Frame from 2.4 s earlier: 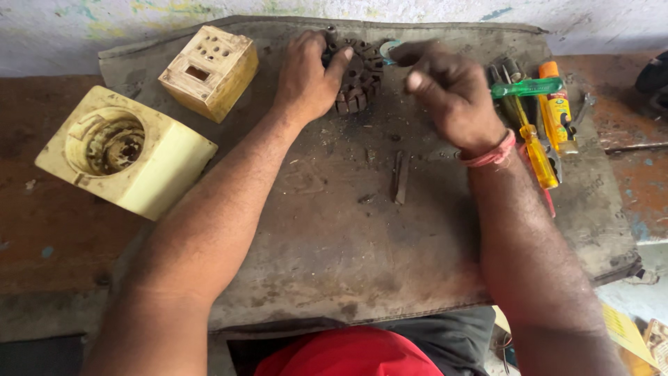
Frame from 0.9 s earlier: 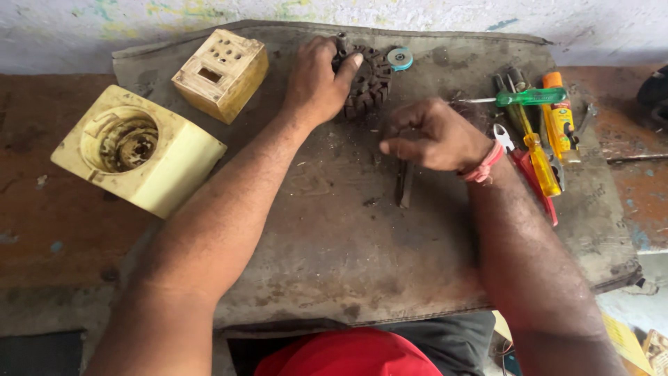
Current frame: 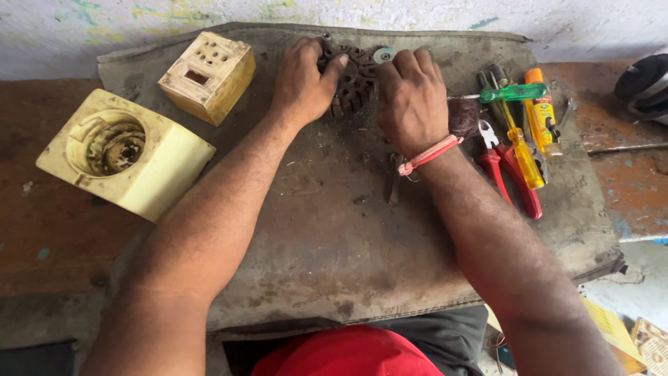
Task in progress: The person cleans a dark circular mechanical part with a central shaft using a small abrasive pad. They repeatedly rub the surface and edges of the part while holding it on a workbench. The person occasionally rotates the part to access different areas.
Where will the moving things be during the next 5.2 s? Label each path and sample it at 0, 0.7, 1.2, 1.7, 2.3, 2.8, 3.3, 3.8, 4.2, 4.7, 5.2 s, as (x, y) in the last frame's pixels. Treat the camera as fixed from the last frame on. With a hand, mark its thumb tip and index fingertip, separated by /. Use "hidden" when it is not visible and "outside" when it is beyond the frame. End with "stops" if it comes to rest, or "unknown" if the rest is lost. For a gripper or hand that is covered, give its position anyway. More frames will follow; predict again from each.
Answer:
right hand: (386, 82)/(386, 77) (382, 91)/(383, 88) (379, 89)/(382, 85) (381, 87)/(387, 89) (377, 128)/(382, 125) (388, 88)/(393, 94) (388, 88)/(392, 85) (385, 96)/(394, 93) (377, 129)/(375, 128) (400, 70)/(406, 73) (407, 69)/(409, 77)

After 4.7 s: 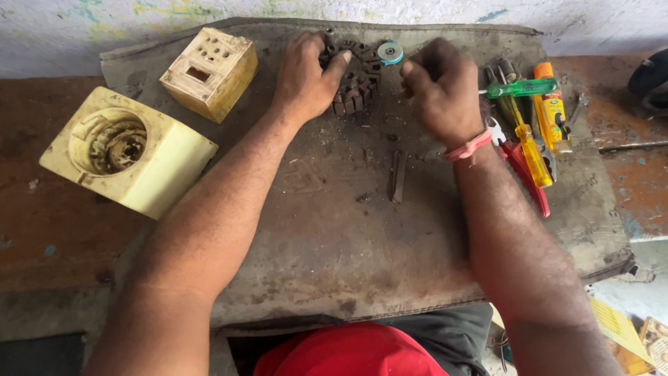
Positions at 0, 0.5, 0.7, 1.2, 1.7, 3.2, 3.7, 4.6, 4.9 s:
left hand: (346, 56)/(332, 55) (346, 57)/(330, 55) (345, 57)/(328, 55) (395, 97)/(392, 39) (397, 99)/(400, 84) (405, 103)/(398, 35) (405, 104)/(406, 52) (389, 81)/(390, 77) (401, 93)/(399, 80)
right hand: (405, 65)/(411, 68) (412, 64)/(414, 72) (396, 119)/(401, 126) (459, 53)/(464, 61) (533, 33)/(499, 49) (449, 115)/(405, 91) (427, 95)/(407, 98) (439, 62)/(457, 42) (396, 106)/(388, 44)

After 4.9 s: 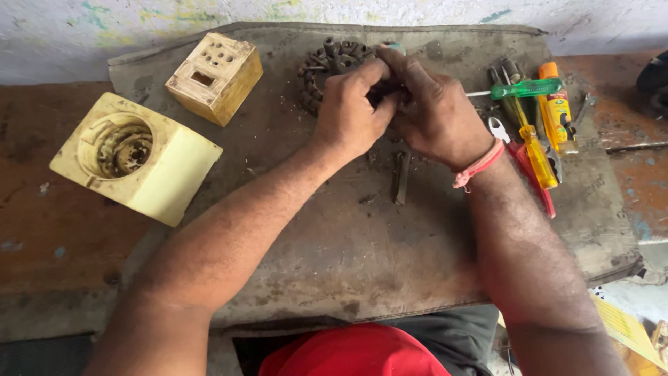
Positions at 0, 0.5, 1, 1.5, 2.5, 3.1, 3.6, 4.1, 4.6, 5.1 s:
dark slotted circular motor stator with central shaft: (337, 77) (337, 77) (342, 79) (345, 78) (325, 75) stops
left hand: (398, 94)/(396, 82) (339, 54)/(316, 7) (341, 57)/(332, 59) (349, 55)/(327, 57) (327, 53)/(320, 38) (340, 43)/(308, 29) (338, 43)/(315, 34) (335, 46)/(318, 48) (339, 45)/(318, 42) (338, 48)/(316, 42)
right hand: (392, 106)/(382, 47) (467, 82)/(464, 77) (473, 46)/(489, 19) (380, 104)/(385, 102) (409, 56)/(401, 67) (380, 92)/(380, 87) (358, 75)/(368, 82) (382, 98)/(395, 99) (388, 71)/(390, 71) (432, 66)/(437, 70)

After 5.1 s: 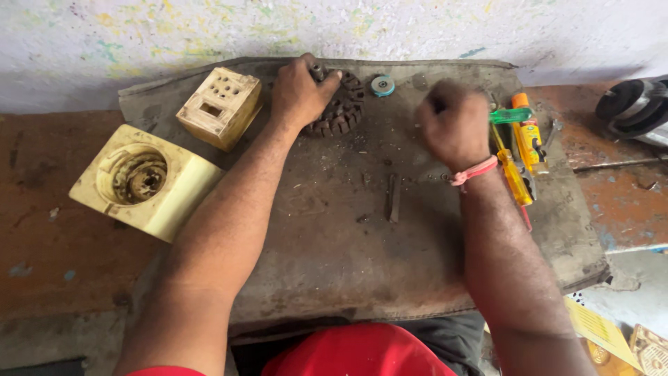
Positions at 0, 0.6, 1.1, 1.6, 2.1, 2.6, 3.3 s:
right hand: (426, 99)/(431, 102) (483, 72)/(489, 81) (436, 96)/(447, 72) (369, 112)/(371, 108) (414, 82)/(418, 91) (389, 118)/(396, 113) (359, 131)/(373, 88)

